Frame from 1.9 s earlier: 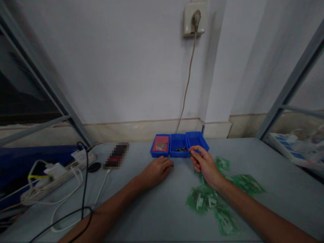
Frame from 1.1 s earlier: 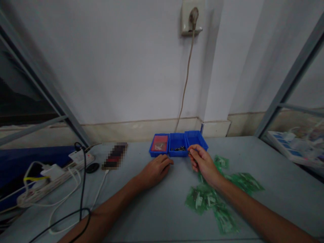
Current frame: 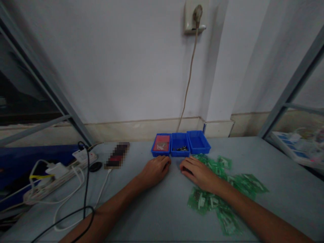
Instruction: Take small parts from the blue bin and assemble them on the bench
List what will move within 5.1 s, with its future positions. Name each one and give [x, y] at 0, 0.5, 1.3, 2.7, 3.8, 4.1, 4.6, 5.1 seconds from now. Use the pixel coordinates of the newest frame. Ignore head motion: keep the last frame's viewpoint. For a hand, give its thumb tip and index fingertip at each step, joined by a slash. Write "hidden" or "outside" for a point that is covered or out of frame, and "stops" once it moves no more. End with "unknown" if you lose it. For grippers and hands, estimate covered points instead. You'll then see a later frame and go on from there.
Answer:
small dark screw: [181, 169] [185, 159] [188, 154] [190, 153] [187, 154] [187, 155] [189, 155] [190, 153]
right hand: [183, 172]/[181, 173] [185, 159]/[186, 160] [189, 155]/[187, 153] [190, 153]/[189, 151] [187, 157]/[187, 153] [188, 157]/[187, 153] [189, 154]/[187, 155] [190, 152]/[189, 151]

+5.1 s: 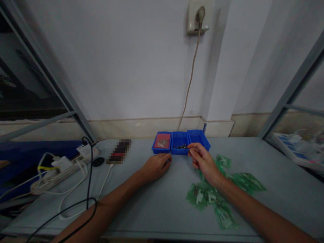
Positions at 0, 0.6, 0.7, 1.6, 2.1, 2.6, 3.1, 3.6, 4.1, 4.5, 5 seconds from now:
small dark screw: [189, 150] [188, 151] [189, 151] [186, 153] [182, 157] [186, 153] [188, 152] [183, 155] [187, 152] [191, 148] [185, 147]
right hand: [190, 149]/[189, 148] [188, 152]/[187, 149] [190, 150]/[188, 149] [188, 152]/[185, 152] [182, 161]/[182, 152] [187, 152]/[185, 153] [188, 151]/[186, 152] [184, 157]/[183, 153] [188, 152]/[186, 152] [192, 148]/[191, 148] [188, 150]/[184, 148]

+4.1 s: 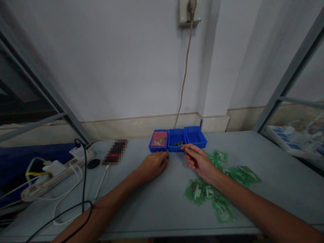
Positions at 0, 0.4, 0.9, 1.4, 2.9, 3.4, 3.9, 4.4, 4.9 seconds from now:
small green plastic parts bag: [195, 191] [195, 191] [195, 191] [195, 191] [184, 167] [185, 158] [184, 156] [183, 157] [183, 159]
green plastic parts bag: [209, 190] [209, 190] [209, 190] hidden [194, 183] [191, 182] stops
green plastic parts bag: [223, 209] [223, 209] [223, 209] [223, 209] [210, 191] stops
left hand: [167, 161]/[169, 160] [167, 161]/[169, 160] [167, 161]/[169, 160] [168, 161]/[169, 160] [187, 183]/[184, 165] [177, 167]/[180, 162] [181, 161]/[180, 155] [179, 161]/[181, 153] [179, 160]/[180, 160]
right hand: [185, 149]/[182, 149] [188, 145]/[187, 145] [185, 147]/[181, 146] [194, 197]/[183, 164] [194, 173]/[190, 167] [190, 158]/[187, 151] [187, 154]/[186, 151] [183, 156]/[184, 149] [187, 158]/[186, 156]

